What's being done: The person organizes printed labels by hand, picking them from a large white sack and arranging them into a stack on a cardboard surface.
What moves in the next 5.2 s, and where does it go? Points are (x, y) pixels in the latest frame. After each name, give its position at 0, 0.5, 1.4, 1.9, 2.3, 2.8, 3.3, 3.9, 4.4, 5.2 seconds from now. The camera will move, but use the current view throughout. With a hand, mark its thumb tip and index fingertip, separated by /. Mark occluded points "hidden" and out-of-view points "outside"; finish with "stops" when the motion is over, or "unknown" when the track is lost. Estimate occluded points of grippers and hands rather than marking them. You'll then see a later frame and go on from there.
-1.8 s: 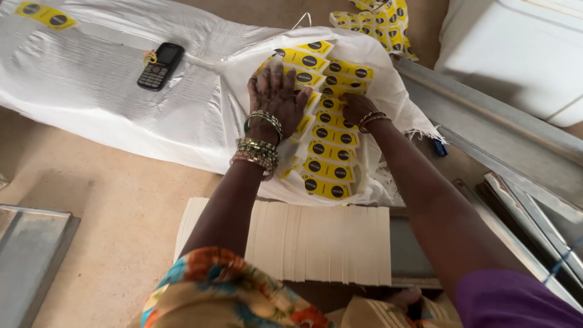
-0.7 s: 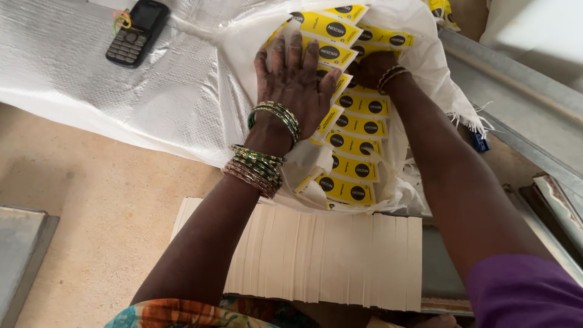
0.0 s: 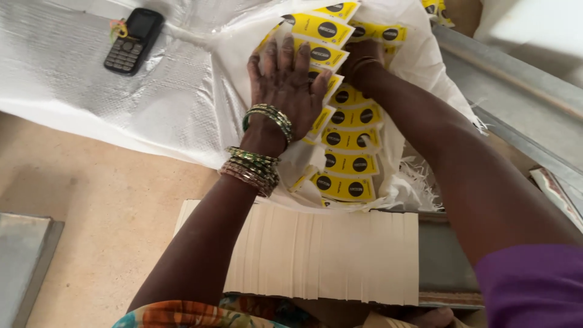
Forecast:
stack of yellow printed labels: (375, 53) (382, 65) (353, 256) (339, 278) (328, 268) (308, 254) (308, 257) (311, 257) (309, 256) outside
left hand: (327, 77)/(302, 42) (332, 79)/(305, 44) (381, 322)/(358, 277) (338, 284)/(324, 264) (306, 276)/(302, 256) (291, 259)/(277, 238) (291, 256)/(281, 244) (293, 254)/(285, 239) (291, 262)/(285, 247) outside
right hand: (344, 70)/(349, 64) (397, 57)/(398, 52) (386, 235)/(362, 246) (352, 316)/(364, 253) (337, 280)/(351, 253) (326, 277)/(334, 252) (326, 275)/(329, 251) (321, 288)/(323, 263) (333, 271)/(328, 250) (377, 317)/(392, 324)

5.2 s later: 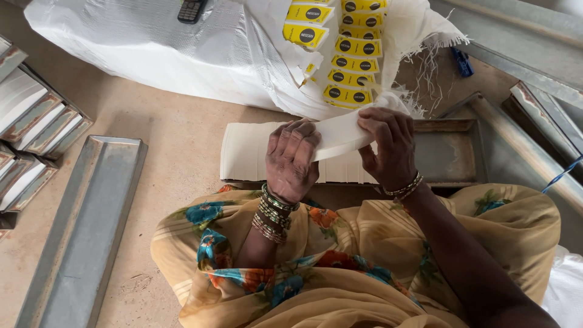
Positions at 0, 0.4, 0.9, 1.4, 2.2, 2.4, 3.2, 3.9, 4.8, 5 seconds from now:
stack of yellow printed labels: (342, 133) (336, 146) (327, 138) (337, 146) (407, 148) (409, 148) hidden hidden hidden hidden
left hand: (315, 154)/(319, 133) (315, 148)/(312, 134) (322, 146)/(316, 126) (323, 153)/(321, 135) (307, 138)/(303, 119) (306, 137)/(302, 118) (317, 6)/outside (317, 16)/outside stops
right hand: (358, 136)/(364, 122) (349, 156)/(351, 133) (328, 153)/(335, 138) (353, 163)/(355, 145) (400, 152)/(416, 147) (400, 149)/(414, 146) (387, 81)/(393, 73) (340, 31)/(353, 49) (339, 45)/(346, 38) (345, 34)/(352, 43)

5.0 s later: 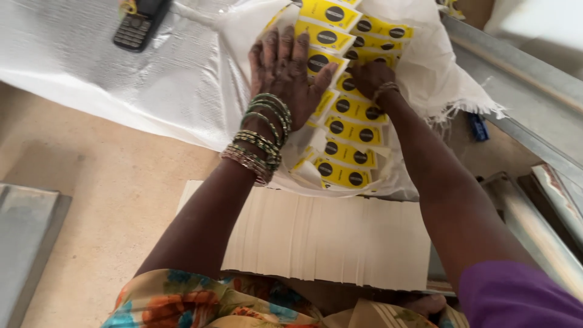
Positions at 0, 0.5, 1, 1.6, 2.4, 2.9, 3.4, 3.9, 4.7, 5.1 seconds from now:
stack of yellow printed labels: hidden hidden (362, 87) (468, 26) (435, 253) (354, 319) outside (204, 321) (277, 321) (272, 318)
thick stack of yellow printed labels: hidden hidden hidden (511, 25) (479, 272) (398, 324) outside (534, 304) hidden hidden
small bunch of loose yellow labels: hidden hidden hidden hidden outside outside outside outside outside (383, 311)
left hand: (332, 68)/(299, 29) (327, 64)/(294, 29) (324, 66)/(294, 31) (324, 58)/(293, 22) outside/(267, 311) outside/(341, 315) outside (200, 317)/(204, 315) outside/(273, 287) (269, 322)/(268, 287)
right hand: (353, 65)/(359, 75) (360, 55)/(365, 59) (348, 110)/(347, 97) (484, 6)/outside (459, 263)/(443, 235) (367, 323)/(363, 299) outside/(333, 326) (544, 295)/(504, 256) outside/(346, 327) (389, 310)/(388, 303)

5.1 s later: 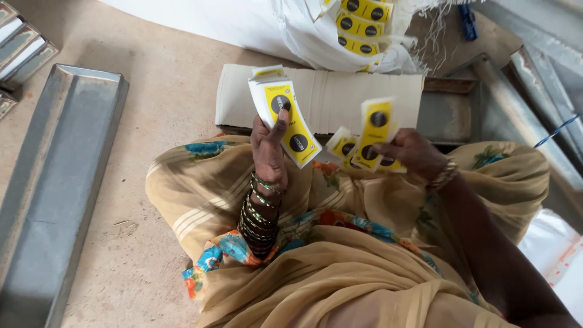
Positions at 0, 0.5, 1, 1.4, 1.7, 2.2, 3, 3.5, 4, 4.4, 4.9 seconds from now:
stack of yellow printed labels: (286, 120) (311, 134) (309, 132) (318, 134) (321, 137) (327, 146) (330, 156) (334, 143) (341, 146) (345, 148) (338, 147)
small bunch of loose yellow labels: (369, 141) (370, 110) (354, 131) (351, 130) (351, 133) (386, 149) (343, 146) (336, 137) hidden hidden hidden
left hand: (284, 113)/(282, 104) (308, 125)/(307, 125) (309, 125)/(308, 130) (313, 128)/(314, 131) (323, 133)/(319, 133) (324, 134)/(319, 135) (318, 137)/(329, 137) (317, 130)/(325, 129) (326, 133)/(333, 136) (332, 135)/(338, 135) (325, 133)/(331, 131)
right hand: (375, 152)/(374, 154) (377, 116)/(368, 105) (359, 131)/(355, 130) (353, 132)/(347, 125) (352, 134)/(347, 125) (398, 138)/(372, 127) (332, 131)/(329, 114) (362, 90)/(352, 83) (365, 92)/(364, 68) outside (363, 102)/(369, 85)

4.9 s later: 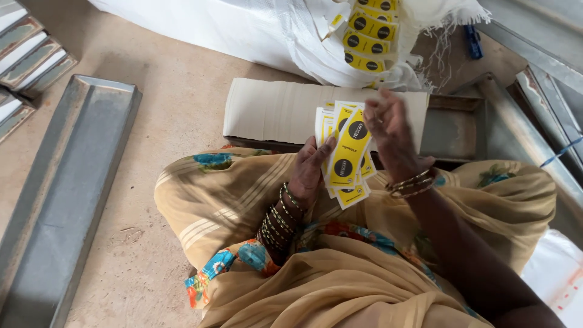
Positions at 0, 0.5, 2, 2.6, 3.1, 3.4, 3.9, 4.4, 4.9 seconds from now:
stack of yellow printed labels: (344, 155) (291, 130) (296, 136) (308, 143) (304, 129) (310, 123) (344, 111) (336, 100) (331, 106)
single label with white back: hidden (345, 168) (334, 165) (336, 107) (311, 125) hidden hidden hidden hidden
left hand: (331, 141)/(338, 139) (285, 123)/(286, 114) (290, 127)/(288, 119) (301, 128)/(298, 131) (298, 122)/(295, 114) (325, 129)/(310, 119) (329, 126)/(330, 99) (325, 114)/(310, 83) (317, 115)/(308, 92)
right hand: (369, 111)/(375, 95) (354, 143)/(351, 132) (338, 182)/(352, 168) (348, 129)/(352, 124) (385, 138)/(361, 138) (358, 127)/(328, 124) (346, 128)/(355, 90) (344, 117)/(357, 87) (343, 119)/(356, 93)

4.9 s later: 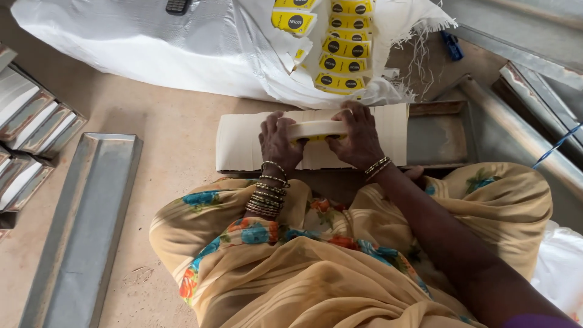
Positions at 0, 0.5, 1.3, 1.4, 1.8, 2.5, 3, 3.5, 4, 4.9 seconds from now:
stack of yellow printed labels: (316, 130) (315, 129) (322, 131) (322, 131) (326, 128) (323, 130) (321, 125) (325, 128) (323, 130) (440, 118)
left hand: (304, 140)/(292, 120) (299, 149)/(299, 117) (311, 147)/(302, 119) (308, 150)/(302, 117) (313, 139)/(299, 119) (306, 138)/(299, 125) (320, 131)/(308, 106) (305, 144)/(301, 126) (308, 144)/(301, 124) (315, 118)/(301, 94)
right hand: (329, 142)/(337, 116) (322, 154)/(327, 107) (334, 149)/(334, 106) (335, 149)/(335, 106) (356, 134)/(368, 92) (339, 140)/(342, 118) (327, 143)/(329, 116) (336, 136)/(334, 101) (344, 140)/(340, 112) (435, 126)/(456, 119)

